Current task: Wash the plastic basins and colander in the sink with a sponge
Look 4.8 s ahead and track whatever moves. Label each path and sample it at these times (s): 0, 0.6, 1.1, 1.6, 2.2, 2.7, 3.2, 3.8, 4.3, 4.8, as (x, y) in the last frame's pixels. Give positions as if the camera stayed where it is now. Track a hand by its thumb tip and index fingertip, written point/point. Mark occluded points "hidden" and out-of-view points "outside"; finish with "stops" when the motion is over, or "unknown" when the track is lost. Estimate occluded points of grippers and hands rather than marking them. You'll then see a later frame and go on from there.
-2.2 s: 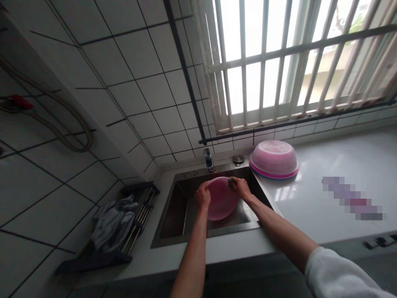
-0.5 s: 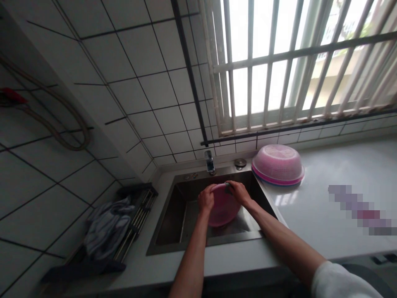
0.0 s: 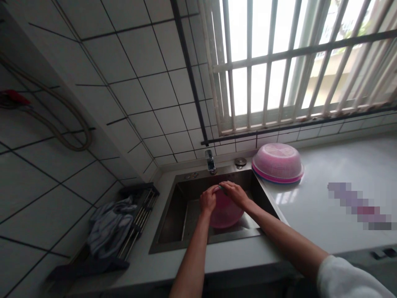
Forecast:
pink plastic basin: (225, 207) (224, 206) (227, 210) (227, 211) (228, 209) (223, 204) (219, 200) (224, 199) (225, 209) (225, 211)
green sponge: (221, 187) (224, 185) (224, 190) (222, 191) (225, 187) (231, 186) (236, 186) (235, 182) (224, 188) (218, 190)
left hand: (214, 192)/(219, 185) (212, 193)/(216, 185) (214, 194)/(220, 187) (216, 195)/(222, 189) (214, 194)/(219, 188) (210, 194)/(214, 185) (204, 192)/(206, 183) (208, 191)/(210, 182) (212, 195)/(216, 187) (214, 193)/(218, 188)
right hand: (227, 189)/(219, 184) (230, 187)/(222, 182) (229, 190)/(221, 185) (227, 193)/(220, 188) (229, 190)/(223, 185) (231, 186)/(226, 182) (236, 185)/(232, 182) (235, 182)/(232, 178) (228, 189)/(221, 185) (224, 192)/(216, 188)

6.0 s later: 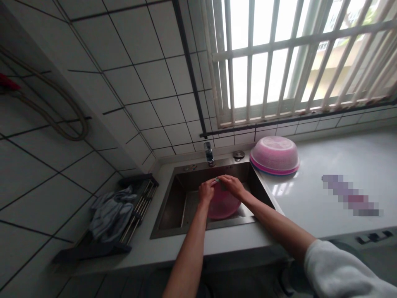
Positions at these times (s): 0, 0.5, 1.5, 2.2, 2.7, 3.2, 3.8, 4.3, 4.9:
pink plastic basin: (223, 199) (224, 199) (220, 192) (223, 195) (221, 193) (222, 193) (223, 194) (223, 191) (222, 188)
green sponge: (218, 180) (224, 177) (231, 175) (226, 174) (229, 176) (231, 176) (230, 174) (233, 174) (235, 174)
left hand: (212, 185)/(216, 178) (210, 186)/(214, 178) (205, 184)/(208, 175) (208, 186)/(213, 177) (206, 185)/(209, 176) (206, 185)/(209, 176) (208, 185)/(211, 177) (207, 184)/(209, 176) (205, 183)/(207, 174)
right hand: (223, 182)/(217, 179) (227, 180)/(222, 175) (232, 175)/(228, 171) (229, 178)/(223, 173) (230, 176)/(226, 171) (231, 175)/(227, 171) (231, 176)/(226, 171) (233, 174)/(229, 170) (235, 173)/(232, 169)

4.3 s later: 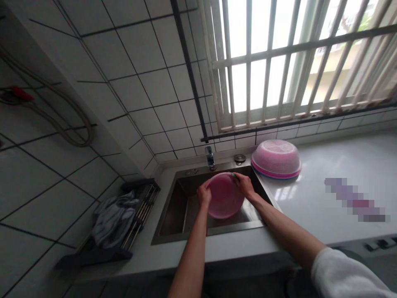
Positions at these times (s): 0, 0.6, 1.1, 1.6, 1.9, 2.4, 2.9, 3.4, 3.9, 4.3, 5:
pink plastic basin: (225, 195) (224, 192) (223, 194) (228, 200) (225, 204) stops
green sponge: (234, 178) (236, 177) (234, 178) (227, 179) (223, 184) (220, 184) (221, 185) (224, 186) (222, 181) (226, 185) (224, 184)
left hand: (208, 188)/(211, 180) (207, 186)/(209, 178) (207, 186)/(211, 178) (216, 189)/(214, 177) (213, 189)/(217, 184) stops
right hand: (234, 178)/(230, 173) (237, 177)/(234, 173) (233, 178)/(229, 174) (232, 182)/(226, 179) (228, 185)/(221, 181) (227, 185)/(221, 182) (227, 185)/(219, 184) (228, 182)/(224, 180) (226, 181)/(224, 182) (228, 182)/(229, 181) (224, 184)/(227, 185)

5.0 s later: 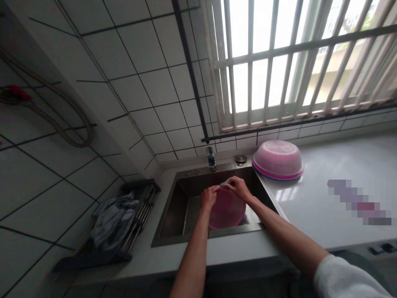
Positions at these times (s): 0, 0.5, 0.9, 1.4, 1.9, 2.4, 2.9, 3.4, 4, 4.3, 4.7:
pink plastic basin: (226, 206) (229, 209) (224, 203) (226, 207) (225, 201) (227, 204) (224, 203) (226, 203) (224, 199) (225, 205) (223, 195)
green sponge: (225, 185) (219, 190) (229, 181) (220, 186) (230, 177) (229, 181) (227, 180) (229, 180) (234, 179) (220, 185) (236, 179)
left hand: (216, 192)/(220, 186) (217, 191)/(220, 187) (212, 190)/(215, 183) (216, 190)/(220, 186) (211, 190)/(214, 183) (212, 193)/(215, 184) (210, 194)/(215, 185) (211, 193)/(216, 185) (207, 192)/(212, 182) (213, 193)/(219, 184) (206, 191)/(209, 180)
right hand: (225, 185)/(228, 186) (224, 191)/(216, 188) (231, 184)/(227, 179) (225, 189)/(219, 186) (232, 183)/(228, 179) (231, 183)/(228, 181) (229, 184)/(225, 180) (232, 183)/(227, 178) (235, 181)/(231, 176) (226, 187)/(219, 183) (237, 180)/(233, 176)

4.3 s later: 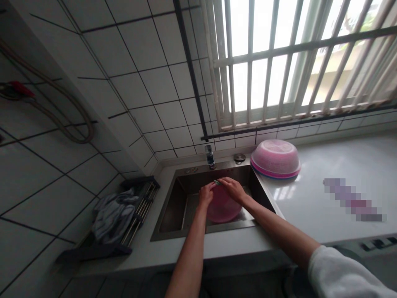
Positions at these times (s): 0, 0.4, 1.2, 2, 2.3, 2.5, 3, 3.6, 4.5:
pink plastic basin: (223, 202) (221, 192) (223, 200) (226, 203) (224, 199) (226, 203) (225, 202) (225, 202) (225, 197)
green sponge: (218, 182) (234, 176) (228, 178) (219, 183) (231, 179) (219, 182) (220, 180) (220, 182) (230, 175)
left hand: (211, 190)/(217, 181) (205, 188)/(208, 178) (211, 187)/(215, 181) (214, 189)/(218, 183) (209, 189)/(214, 180) (213, 188)/(217, 183) (213, 188)/(217, 181) (216, 189)/(215, 178) (210, 186)/(213, 179)
right hand: (224, 184)/(217, 180) (235, 178)/(232, 174) (229, 181)/(225, 178) (225, 184)/(219, 181) (230, 180)/(226, 177) (225, 183)/(219, 179) (226, 182)/(221, 178) (227, 184)/(221, 181) (232, 177)/(227, 173)

